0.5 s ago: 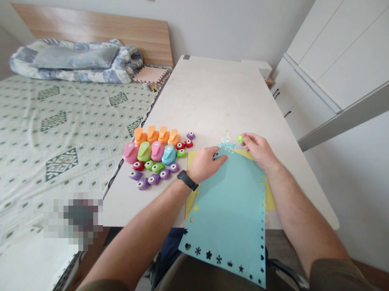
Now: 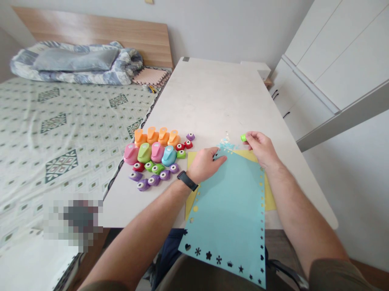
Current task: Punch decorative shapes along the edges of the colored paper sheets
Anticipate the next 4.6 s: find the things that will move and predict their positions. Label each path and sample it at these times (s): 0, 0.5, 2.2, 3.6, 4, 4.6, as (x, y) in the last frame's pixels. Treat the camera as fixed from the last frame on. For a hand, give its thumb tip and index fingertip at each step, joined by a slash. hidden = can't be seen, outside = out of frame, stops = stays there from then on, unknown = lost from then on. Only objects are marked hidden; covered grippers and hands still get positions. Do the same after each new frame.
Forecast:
light blue paper sheet with punched edges: (230, 209) (230, 210) hidden hidden (223, 216) (227, 213)
small green craft punch: (244, 137) (246, 140) (162, 185) stops
large orange craft punch: (174, 138) (174, 138) (174, 138) (173, 137) (171, 134) (228, 117)
right hand: (246, 134)/(246, 135) (247, 137)/(246, 136) (153, 193)/(150, 187) (174, 142)/(166, 135) (172, 135)/(169, 132) (231, 118)/(235, 117)

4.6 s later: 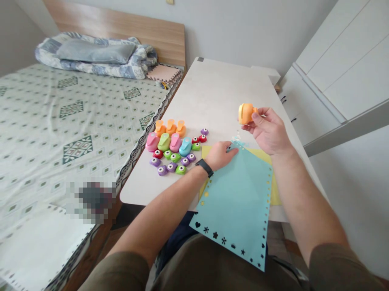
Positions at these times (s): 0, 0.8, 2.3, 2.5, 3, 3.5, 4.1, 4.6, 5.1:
light blue paper sheet with punched edges: (238, 200) (242, 195) (245, 193) (246, 192) (245, 193) (246, 193) (244, 195) stops
large orange craft punch: (247, 114) (263, 133) (262, 133) (263, 135) (259, 135) (257, 138) (257, 140) (254, 143) (252, 147)
left hand: (238, 149)/(231, 155) (244, 150)/(239, 149) (243, 145)/(238, 151) (242, 144)/(238, 150) (242, 145)/(237, 151) stops
right hand: (254, 113)/(255, 114) (264, 132)/(263, 129) (268, 131)/(263, 125) (275, 128)/(263, 129) (262, 137)/(262, 129) (261, 135)/(258, 128) (259, 137)/(257, 131) (255, 141)/(252, 134) (251, 141)/(247, 140)

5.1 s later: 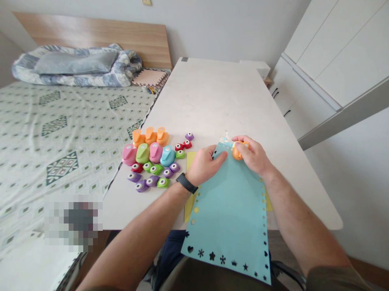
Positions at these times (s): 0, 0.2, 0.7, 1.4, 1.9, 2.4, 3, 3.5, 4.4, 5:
large orange craft punch: (238, 150) (238, 151) (238, 152) (238, 152) (238, 152) (238, 152) (238, 153) (238, 153) (238, 153) (247, 145)
right hand: (236, 144)/(232, 143) (236, 144)/(233, 145) (238, 141)/(233, 145) (239, 141)/(233, 146) (239, 141)/(233, 146) (239, 142)/(233, 147) (240, 141)/(234, 147) (239, 141)/(234, 148) (239, 141)/(234, 148) (254, 133)/(246, 137)

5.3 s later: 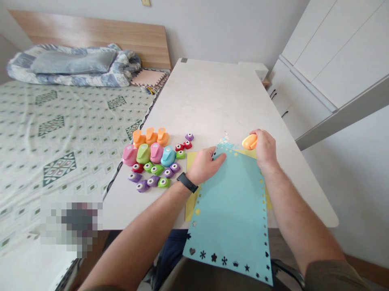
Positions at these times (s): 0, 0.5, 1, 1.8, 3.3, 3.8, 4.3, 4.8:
large orange craft punch: (250, 142) (245, 137) (242, 139) (255, 144) (255, 142) (261, 144) (260, 147) (256, 148)
left hand: (226, 155)/(222, 161) (225, 157)/(219, 163) (225, 157)/(220, 163) (225, 158)/(220, 163) (231, 171)/(228, 174) (228, 165)/(218, 169) stops
right hand: (257, 131)/(250, 135) (249, 132)/(249, 129) (244, 134)/(245, 131) (254, 136)/(248, 136) stops

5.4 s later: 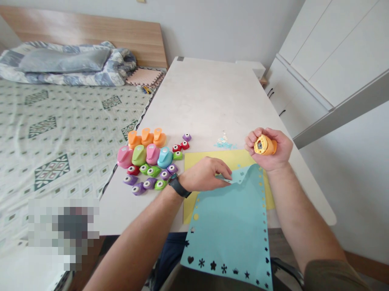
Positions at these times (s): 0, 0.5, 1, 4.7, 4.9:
large orange craft punch: (264, 145) (253, 149) (246, 158) (263, 135) (263, 135)
large turquoise craft punch: (165, 158) (165, 158) (165, 158) (195, 128) (240, 131)
left hand: (231, 185)/(233, 183) (229, 186)/(233, 185) (229, 186)/(233, 185) (225, 166)/(217, 170) (225, 162)/(219, 167)
right hand: (267, 129)/(261, 137) (252, 136)/(250, 142) (241, 144)/(239, 154) (202, 125)/(209, 123) (248, 122)/(245, 121)

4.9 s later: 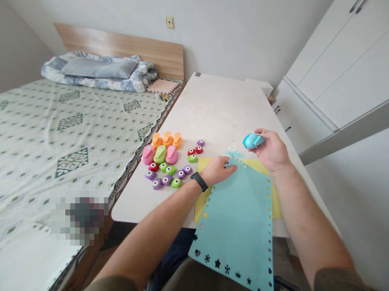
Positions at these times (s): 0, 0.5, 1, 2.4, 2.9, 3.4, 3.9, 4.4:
light blue paper sheet with punched edges: (239, 217) (242, 210) (243, 209) stops
large turquoise craft punch: (253, 141) (256, 151) (255, 152) (250, 159) stops
left hand: (237, 167)/(231, 171) (240, 164)/(233, 168) (239, 160)/(233, 166) stops
right hand: (260, 134)/(257, 133) (261, 138)/(255, 142) (260, 144)/(251, 143) (254, 148)/(246, 153) stops

